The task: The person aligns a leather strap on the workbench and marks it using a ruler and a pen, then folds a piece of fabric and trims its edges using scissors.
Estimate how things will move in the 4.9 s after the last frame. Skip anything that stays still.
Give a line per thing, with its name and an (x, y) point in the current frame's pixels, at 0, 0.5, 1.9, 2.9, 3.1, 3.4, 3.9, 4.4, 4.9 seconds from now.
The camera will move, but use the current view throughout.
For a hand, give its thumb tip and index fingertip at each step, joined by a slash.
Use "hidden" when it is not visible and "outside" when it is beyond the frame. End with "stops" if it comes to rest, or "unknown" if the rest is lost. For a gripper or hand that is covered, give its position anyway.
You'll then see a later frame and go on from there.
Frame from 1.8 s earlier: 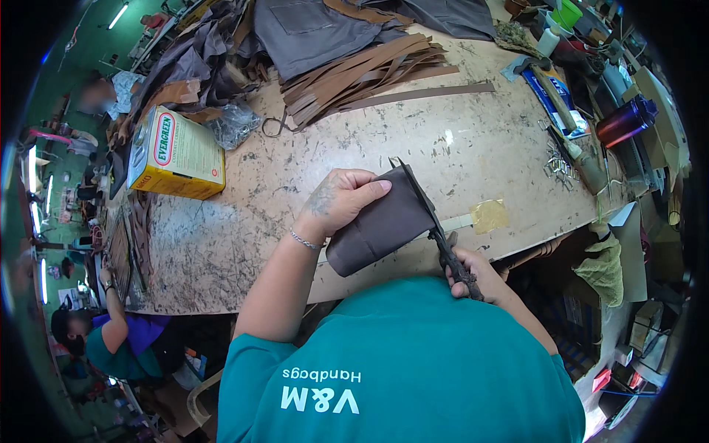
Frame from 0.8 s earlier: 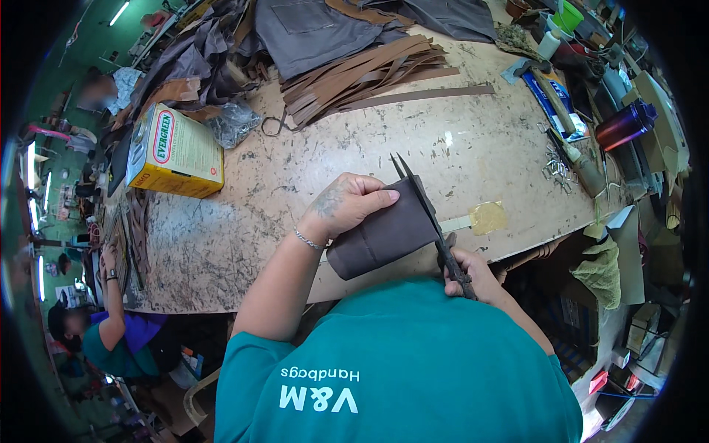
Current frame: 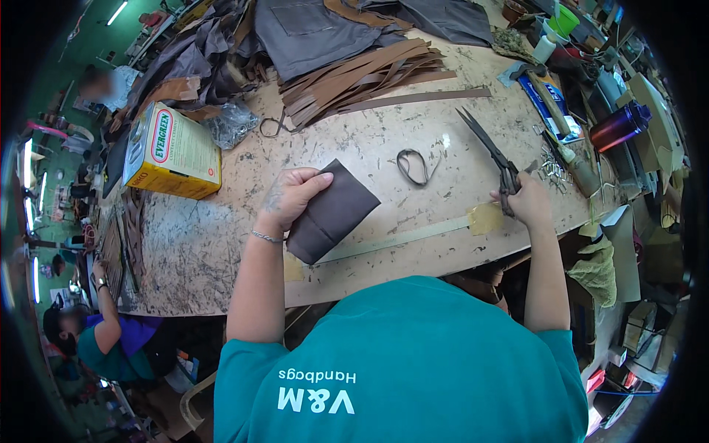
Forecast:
folded dark brown fabric piece: (332, 213) (330, 228) (333, 213) (370, 215) (363, 211) (369, 195) (381, 203) stops
large black scissors: (497, 158) (505, 158) (505, 158) (503, 165) (513, 194) (476, 241) (459, 243) stops
thin looped fabric offcut: (415, 167) (419, 101) hidden (301, 103) stops
left hand: (331, 176)/(334, 187) (320, 198)/(326, 206) (329, 180)/(336, 188) (369, 204)/(377, 189) (357, 202)/(369, 184) (364, 182)/(373, 164) (384, 190)/(390, 174) stops
right hand: (494, 196)/(519, 192) (420, 131)/(420, 110) (352, 176)/(347, 147) (507, 200)/(509, 198) (497, 259)/(492, 238) (482, 305)/(482, 268) (462, 307)/(469, 273) (461, 303)/(473, 275) (459, 305)/(477, 283)

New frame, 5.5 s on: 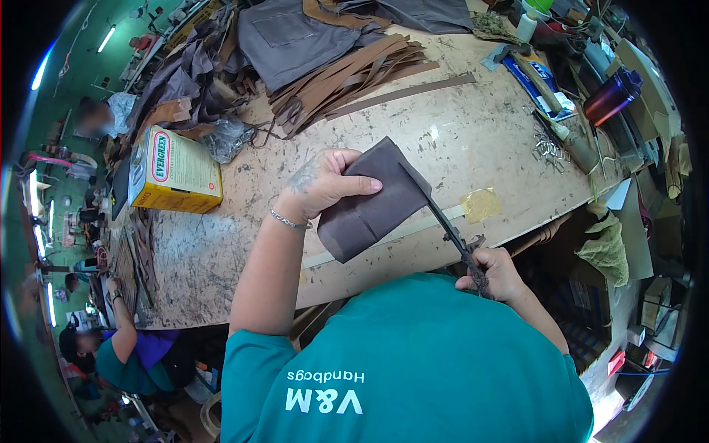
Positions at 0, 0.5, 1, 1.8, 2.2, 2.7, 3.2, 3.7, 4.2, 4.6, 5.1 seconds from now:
folded dark brown fabric piece: (372, 202) (387, 220) (389, 217) (396, 223) (397, 219) (396, 223) (393, 226) (387, 224) (307, 226) (291, 244) (280, 265)
large black scissors: (452, 233) (451, 233) (451, 233) (454, 234) (457, 233) (457, 235) (450, 230) (444, 228) (497, 125) (500, 130) (500, 130)
long dark fabric offcut: hidden hidden hidden hidden hidden hidden hidden (436, 187) (436, 187) (436, 187) (293, 174)
left hand: (380, 186)/(383, 174) (396, 208)/(399, 196) (402, 202)/(404, 192) (405, 211)/(405, 199) (406, 208)/(408, 196) (407, 211)/(411, 198) (403, 216)/(406, 205) (394, 212)/(399, 202) (307, 211)/(311, 201) (287, 229)/(290, 216) (276, 252)/(280, 239)
right hand: (454, 288)/(479, 276) (460, 298)/(475, 275) (450, 293)/(474, 276) (464, 297)/(470, 274) (454, 295)/(478, 275) (454, 292)/(478, 275) (449, 289)/(471, 272) (438, 276)/(463, 268) (495, 162)/(512, 161) (485, 177)/(465, 142) (300, 154)/(296, 154)

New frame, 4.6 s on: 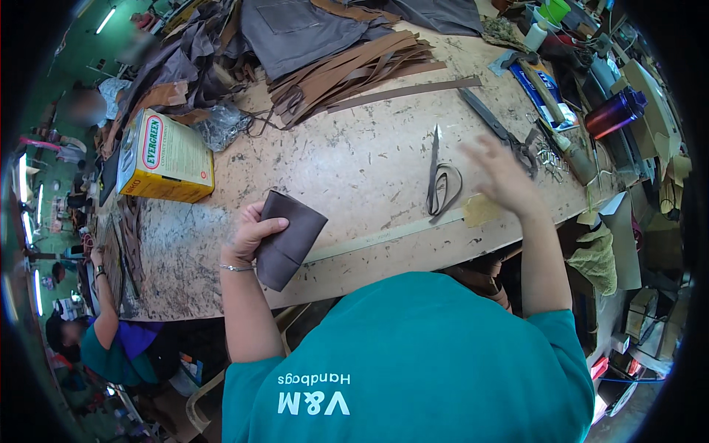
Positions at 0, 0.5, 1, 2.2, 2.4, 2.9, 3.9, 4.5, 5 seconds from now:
folded dark brown fabric piece: (289, 238) (277, 260) (306, 209) (408, 181) (402, 188) (375, 176) (380, 170) stops
large black scissors: (503, 133) (503, 133) (503, 133) (503, 133) (503, 133) (505, 137) (449, 229) stops
long dark fabric offcut: (441, 186) (292, 165) (241, 135) stops
left hand: (286, 223)/(289, 210) (273, 246)/(277, 232) (308, 195)/(311, 191) (409, 189)/(412, 169) (402, 195)/(408, 173) (372, 182)/(367, 165) (372, 180)/(373, 158) stops
right hand: (487, 183)/(471, 146) (300, 145)/(297, 145) (312, 156)/(309, 130) (440, 183)/(443, 157) (433, 185)/(436, 159) (513, 166)/(521, 152) (446, 291)/(451, 262) (441, 287)/(458, 270) (437, 291)/(461, 274)

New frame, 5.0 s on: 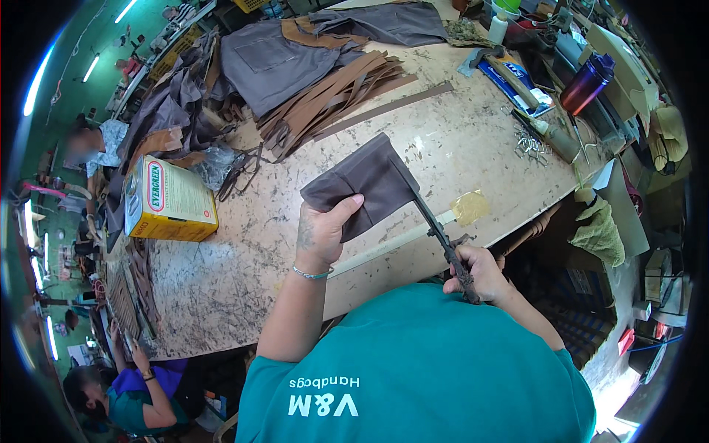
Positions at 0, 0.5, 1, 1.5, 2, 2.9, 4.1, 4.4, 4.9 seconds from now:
folded dark brown fabric piece: (361, 186) (358, 190) (371, 204) (378, 210) (378, 210) (295, 223) (266, 267) (274, 238) (363, 203)
large black scissors: (438, 231) (431, 230) (433, 235) (436, 232) (435, 232) (482, 151) (494, 135) stops
folded dark fabric offcut: hidden hidden hidden hidden hidden (426, 161) (254, 167) (224, 188) (224, 188)
left hand: (359, 198)/(356, 174) (358, 201)/(355, 178) (368, 214)/(366, 191) (377, 219)/(376, 200) (377, 221)/(375, 199) (299, 227)/(291, 213) (270, 271)/(259, 258) (277, 246)/(269, 235) (363, 210)/(362, 195)
right hand: (438, 292)/(461, 272) (432, 286)/(458, 279) (447, 297)/(450, 279) (443, 296)/(452, 274) (435, 292)/(458, 279) (475, 192)/(493, 191) (261, 171)/(262, 159) (238, 160)/(239, 131) (379, 200)/(375, 162)

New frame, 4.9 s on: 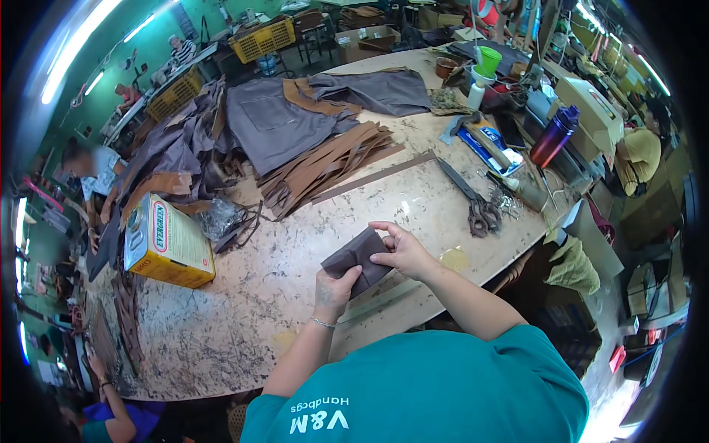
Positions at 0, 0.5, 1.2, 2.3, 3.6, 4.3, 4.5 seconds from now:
folded dark brown fabric piece: (358, 261) (346, 275) (344, 267) (324, 240) (322, 223) (345, 235) (349, 236)
large black scissors: (471, 197) (471, 197) (471, 197) (428, 254) (423, 271) (412, 271) (413, 271)
left hand: (358, 267)/(356, 254) (344, 282)/(340, 266) (345, 273)/(340, 262) (326, 248)/(320, 231) (324, 234)/(317, 213) (348, 243)/(342, 226) (352, 244)/(348, 228)
right hand: (372, 259)/(368, 226) (359, 270)/(356, 239) (370, 254)/(367, 225) (434, 291)/(431, 281) (428, 314)/(436, 298) (422, 322)/(430, 303) (422, 321)/(430, 302)

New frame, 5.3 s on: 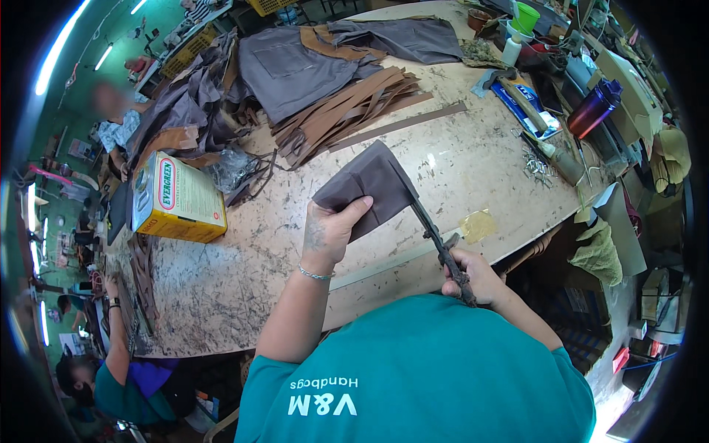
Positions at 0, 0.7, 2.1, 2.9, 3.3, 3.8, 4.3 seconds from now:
folded dark brown fabric piece: (366, 189) (367, 190) (371, 188) (380, 203) (379, 202) (386, 218) (387, 219)
left hand: (369, 199)/(365, 180) (372, 199)/(369, 180) (374, 197)/(370, 178) (384, 211)/(381, 192) (382, 211)/(382, 193) (390, 227)/(390, 207) (389, 230)/(388, 205)
right hand: (438, 295)/(447, 271) (438, 297)/(451, 277) (431, 289)/(456, 285) (436, 299)/(451, 283) (431, 292)/(456, 286) (439, 298)/(449, 282) (430, 291)/(452, 287)

